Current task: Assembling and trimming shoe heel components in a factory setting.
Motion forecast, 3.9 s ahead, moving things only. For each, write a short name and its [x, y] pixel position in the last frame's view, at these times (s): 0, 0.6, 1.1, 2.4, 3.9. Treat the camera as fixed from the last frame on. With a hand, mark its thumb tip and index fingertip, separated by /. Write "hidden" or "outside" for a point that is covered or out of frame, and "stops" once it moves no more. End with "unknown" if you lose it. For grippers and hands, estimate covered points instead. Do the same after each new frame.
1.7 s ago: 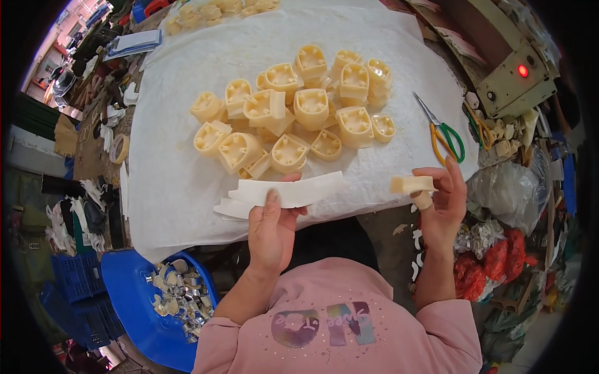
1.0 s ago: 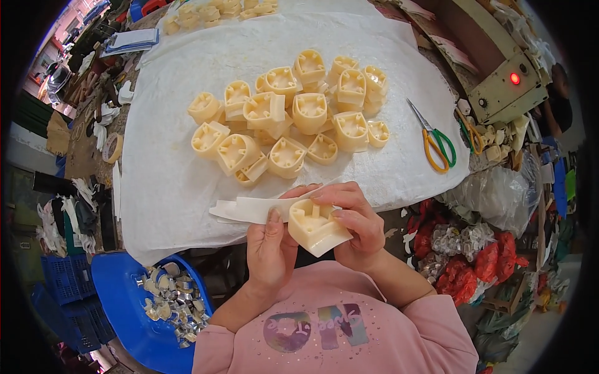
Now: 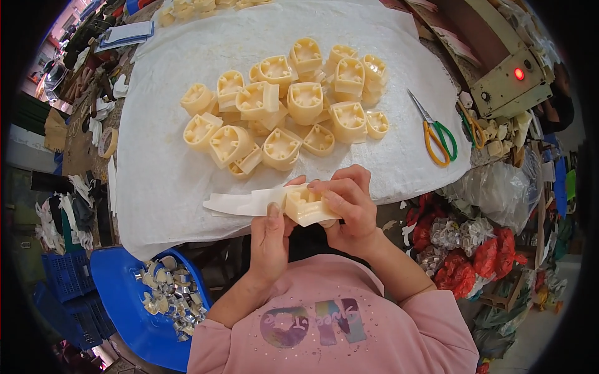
cream plastic shoe heel: [307, 206] [304, 203] [311, 205] [300, 224] [302, 219]
silver wrapping strip with white backing: [281, 199] [285, 200] [296, 203] [292, 231] [291, 216]
left hand: [270, 204]/[295, 181] [277, 202]/[291, 190] [294, 208]/[297, 193] [295, 210]/[316, 208] [281, 214]/[286, 214]
right hand: [315, 210]/[321, 194] [315, 218]/[308, 210] [316, 221]/[314, 215] [323, 233]/[308, 225] [320, 229]/[314, 219]

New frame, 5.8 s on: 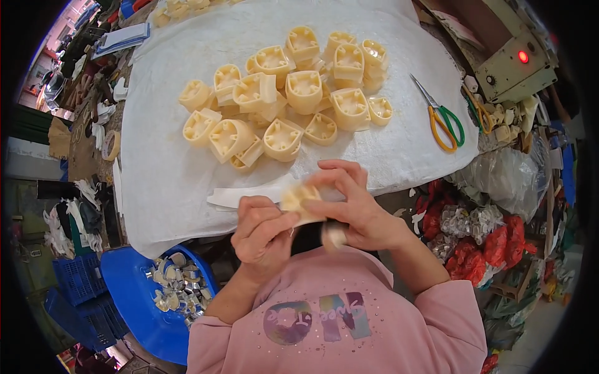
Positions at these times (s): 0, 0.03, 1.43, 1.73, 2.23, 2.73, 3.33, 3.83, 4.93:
cream plastic shoe heel: [300, 202] [293, 197] [322, 212] [325, 212] [323, 210] [332, 222] [323, 209] [324, 210] [337, 218]
silver wrapping strip with white backing: hidden hidden [329, 220] [335, 206] [331, 212] [338, 229] [329, 204] [325, 201] [336, 208]
left hand: [302, 218]/[296, 215] [298, 216]/[292, 214] [315, 228]/[323, 226] [319, 230]/[324, 225] [320, 229]/[321, 226] [317, 228]/[323, 224] [318, 217]/[313, 214] [318, 212]/[308, 207] [332, 220]/[319, 215]
right hand: [319, 229]/[313, 210] [320, 233]/[315, 210] [350, 201]/[335, 201] [345, 187]/[335, 194] [348, 204]/[336, 203] [340, 220]/[323, 186] [351, 193]/[336, 163] [333, 202]/[330, 190] [348, 194]/[339, 198]

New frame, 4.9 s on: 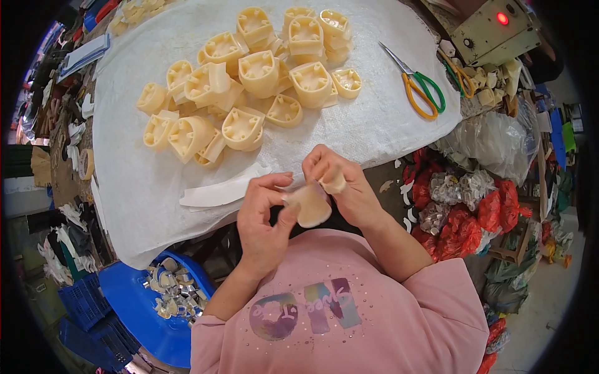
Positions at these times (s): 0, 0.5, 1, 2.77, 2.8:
cream plastic shoe heel: [309, 205] [304, 192] [285, 200] [272, 198] [271, 198]
silver wrapping strip with white backing: [306, 194] [287, 198] [283, 182] [268, 177] [267, 177]
left hand: [305, 208]/[291, 204] [307, 227]/[306, 212] [275, 194]/[279, 162] [237, 180]/[263, 166] [236, 180]/[263, 167]
right hand: [316, 178]/[309, 182] [308, 209]/[294, 146] [287, 220]/[290, 156] [294, 198]/[268, 166] [295, 199]/[268, 167]

